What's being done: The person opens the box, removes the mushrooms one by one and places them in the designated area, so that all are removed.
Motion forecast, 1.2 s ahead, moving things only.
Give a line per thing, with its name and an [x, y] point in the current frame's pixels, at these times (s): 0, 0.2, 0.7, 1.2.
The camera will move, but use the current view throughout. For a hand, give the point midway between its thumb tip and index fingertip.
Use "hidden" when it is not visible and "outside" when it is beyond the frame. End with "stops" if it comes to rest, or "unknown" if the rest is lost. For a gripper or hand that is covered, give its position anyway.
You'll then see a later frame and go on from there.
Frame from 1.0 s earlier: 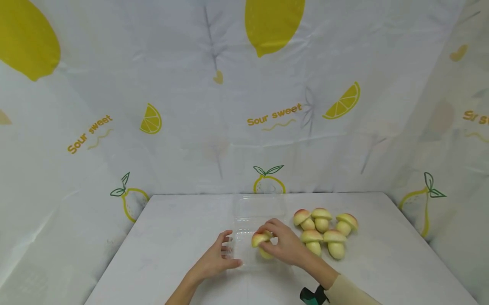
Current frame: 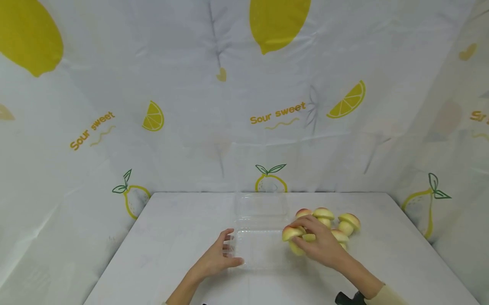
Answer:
yellow toy mushroom with reddish cap: [294, 239] [301, 236] [322, 234] [345, 231]
right hand: [297, 235] [304, 232] [325, 229] [352, 225]

